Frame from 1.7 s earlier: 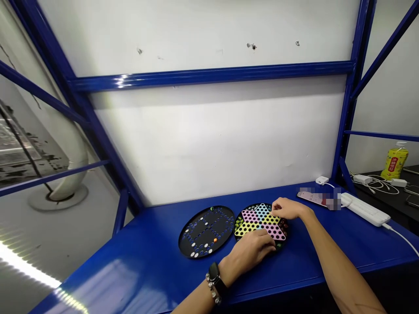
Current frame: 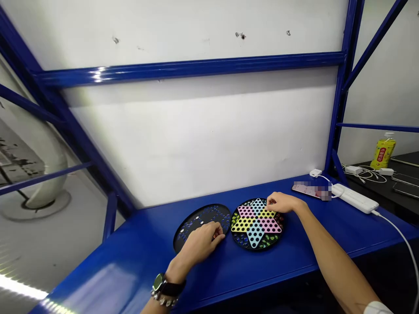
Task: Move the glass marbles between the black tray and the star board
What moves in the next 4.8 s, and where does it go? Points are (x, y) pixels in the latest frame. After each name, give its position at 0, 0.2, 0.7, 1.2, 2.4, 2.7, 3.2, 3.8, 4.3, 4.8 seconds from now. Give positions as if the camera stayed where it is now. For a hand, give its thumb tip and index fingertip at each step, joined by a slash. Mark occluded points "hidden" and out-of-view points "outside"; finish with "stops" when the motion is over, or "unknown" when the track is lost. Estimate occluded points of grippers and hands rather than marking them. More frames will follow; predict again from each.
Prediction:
round black tray lid with printed game face: (202, 227) (202, 227) (202, 227) (202, 227) (256, 227) (257, 223) stops
left hand: (222, 233)/(221, 236) (215, 229)/(215, 227) (232, 222)/(231, 228) (270, 236)/(275, 238) (232, 196)/(228, 209) (237, 206)/(236, 212) (251, 218)/(246, 204) (240, 213)/(238, 211) stops
right hand: (267, 210)/(271, 212) (267, 210)/(272, 211) (267, 210)/(272, 211) (268, 210)/(271, 211) (274, 208)/(282, 214) (271, 206)/(280, 206) (262, 213)/(261, 199) (266, 210)/(266, 200) (270, 206)/(276, 207) (271, 205)/(276, 206)

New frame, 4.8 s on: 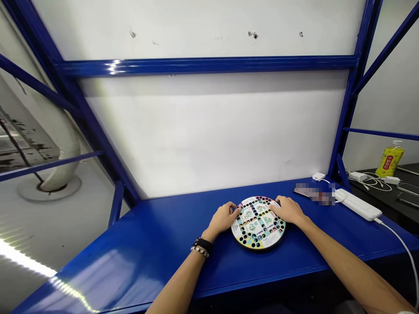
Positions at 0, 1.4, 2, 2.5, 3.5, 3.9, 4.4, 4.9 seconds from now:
round black tray lid with printed game face: (258, 222) (196, 223) stops
left hand: (240, 208)/(237, 212) (250, 243)/(247, 237) (246, 242)/(245, 240) (246, 241)/(245, 243) (217, 211)/(214, 217) (231, 221)/(229, 224) (249, 250)/(248, 255) (238, 236)/(238, 238)
right hand: (271, 205)/(276, 207) (274, 193)/(282, 204) (270, 199)/(278, 208) (269, 201)/(276, 209) stops

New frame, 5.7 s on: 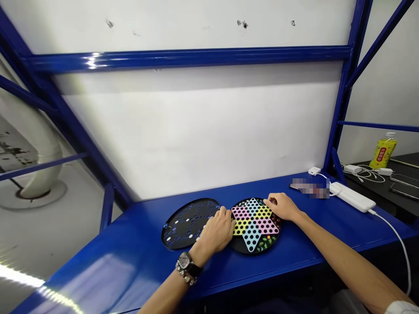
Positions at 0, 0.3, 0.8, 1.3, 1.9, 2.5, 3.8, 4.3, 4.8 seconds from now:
left hand: (234, 220)/(231, 221) (235, 216)/(232, 219) (233, 217)/(229, 228) (236, 217)/(232, 224) (235, 215)/(229, 225) (234, 213)/(229, 224) (233, 211)/(230, 215) (232, 215)/(229, 225) (233, 217)/(224, 230)

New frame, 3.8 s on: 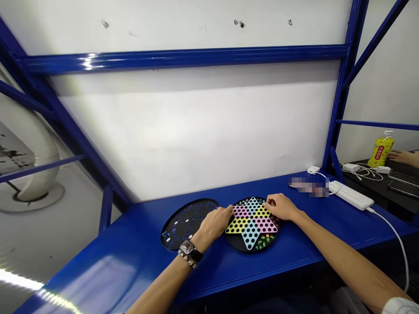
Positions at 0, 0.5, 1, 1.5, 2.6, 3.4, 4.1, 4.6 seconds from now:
handful of yellow glass marbles: hidden (227, 218) (227, 220) (213, 213) (209, 221) stops
left hand: (232, 211)/(229, 215) (231, 215)/(228, 225) (232, 217)/(223, 230) (217, 208)/(214, 216) (249, 204)/(247, 203) (247, 207)/(244, 204) (250, 199)/(245, 210) (217, 194)/(214, 203)

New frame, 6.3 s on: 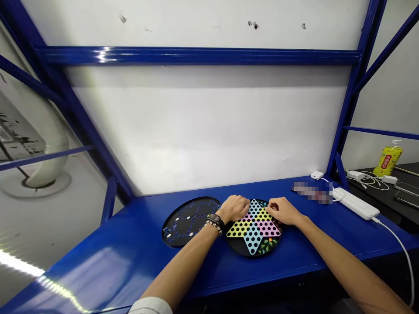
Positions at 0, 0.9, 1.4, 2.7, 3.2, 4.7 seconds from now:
left hand: (250, 203)/(245, 211) (220, 191)/(218, 205) (236, 203)/(242, 207) (218, 200)/(217, 203) (222, 202)/(220, 208) (211, 196)/(216, 208)
right hand: (267, 207)/(272, 213) (267, 208)/(273, 213) (267, 208)/(272, 213) (256, 209)/(259, 202) (258, 200)/(263, 206) (264, 198)/(271, 209)

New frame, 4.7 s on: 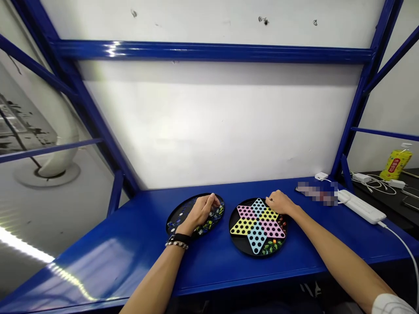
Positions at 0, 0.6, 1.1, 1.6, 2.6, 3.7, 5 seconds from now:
left hand: (215, 193)/(219, 206) (215, 194)/(219, 206) (192, 187)/(200, 195) (202, 188)/(206, 197) (206, 191)/(210, 201) (207, 191)/(211, 203) (209, 191)/(212, 203)

